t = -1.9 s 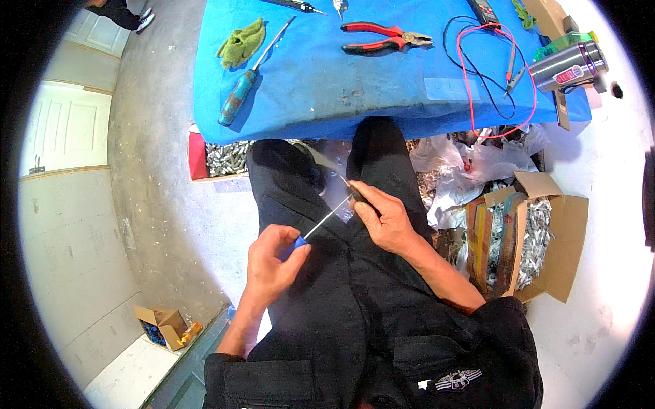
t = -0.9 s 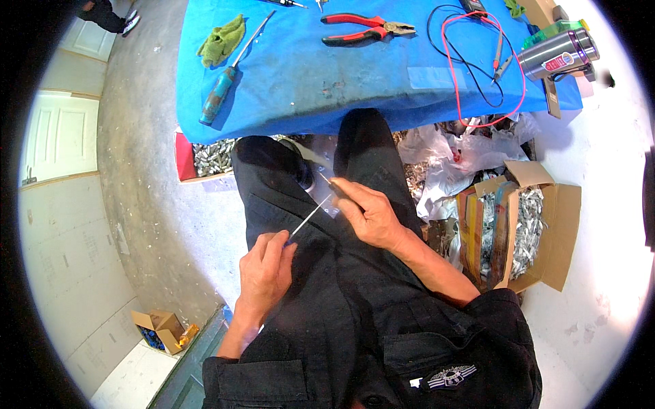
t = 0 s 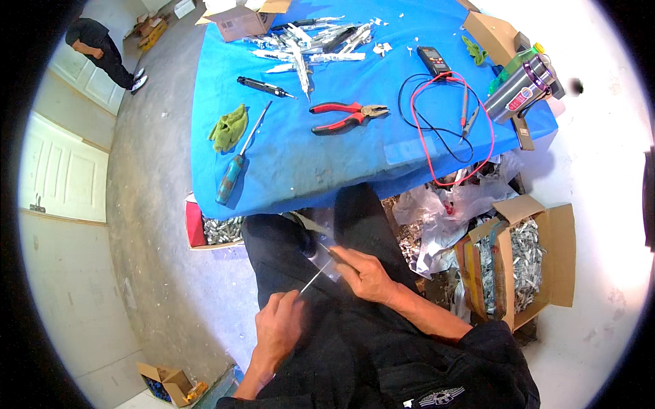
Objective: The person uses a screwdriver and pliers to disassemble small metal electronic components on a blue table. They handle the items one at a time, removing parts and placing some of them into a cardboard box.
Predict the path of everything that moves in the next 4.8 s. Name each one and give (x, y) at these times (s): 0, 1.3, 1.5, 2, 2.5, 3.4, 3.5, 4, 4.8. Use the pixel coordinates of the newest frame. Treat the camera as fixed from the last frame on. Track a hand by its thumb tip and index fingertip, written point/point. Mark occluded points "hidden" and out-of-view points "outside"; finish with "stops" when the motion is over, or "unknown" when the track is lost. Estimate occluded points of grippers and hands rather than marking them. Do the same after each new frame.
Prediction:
dark electronic component with metal shaft: (337, 257) (332, 262) (336, 261) (332, 263) (335, 262) (349, 247) (351, 245) (344, 248) (342, 249)
right hand: (339, 268)/(333, 247) (336, 271)/(328, 250) (338, 271)/(330, 250) (337, 273)/(328, 252) (338, 272)/(330, 252) (353, 253)/(341, 243) (354, 251)/(342, 243) (350, 250)/(335, 242) (345, 254)/(331, 241)

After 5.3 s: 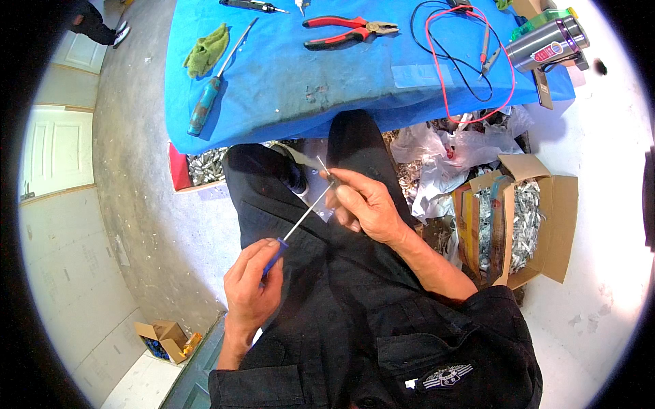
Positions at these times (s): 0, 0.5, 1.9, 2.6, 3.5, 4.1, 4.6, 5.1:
right hand: (340, 190)/(324, 175) (337, 193)/(326, 172) (333, 199)/(324, 177) (334, 199)/(325, 176) (332, 201)/(323, 178) stops

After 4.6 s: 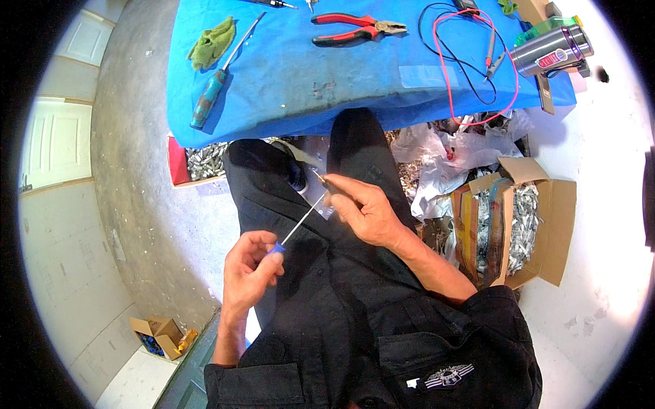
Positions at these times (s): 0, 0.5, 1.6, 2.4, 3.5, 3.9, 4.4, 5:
blue-handled screwdriver: (281, 244) (281, 246) (266, 246) (289, 197) (297, 177) (293, 172) (202, 2) hidden
dark electronic component with metal shaft: (332, 188) (331, 189) (331, 189) (318, 202) (327, 183) (327, 180) (351, 163) (357, 141)
left hand: (278, 251)/(274, 236) (282, 255)/(277, 239) (279, 251)/(279, 242) (307, 203)/(307, 206) (314, 186)/(313, 187) (308, 179)/(309, 189) (220, 7)/(216, 22) unknown
right hand: (335, 199)/(325, 176) (333, 202)/(325, 182) (332, 203)/(323, 182) (319, 214)/(312, 187) (327, 198)/(323, 176) (329, 193)/(327, 168) (351, 170)/(341, 156) (359, 142)/(345, 133)

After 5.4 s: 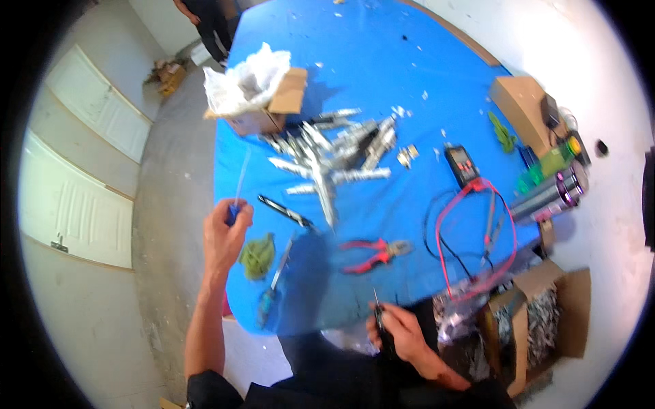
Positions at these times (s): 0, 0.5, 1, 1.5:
blue-handled screwdriver: (235, 203) (296, 270) (301, 281) (301, 281)
dark electronic component with metal shaft: (382, 325) (387, 343) (367, 356) (362, 377)
left hand: (247, 204)/(246, 205) (299, 274)/(288, 266) (336, 330)/(340, 327) (344, 348)/(346, 362)
right hand: (384, 317)/(371, 309) (384, 338)/(375, 325) (367, 364)/(356, 347) (362, 392)/(350, 370)

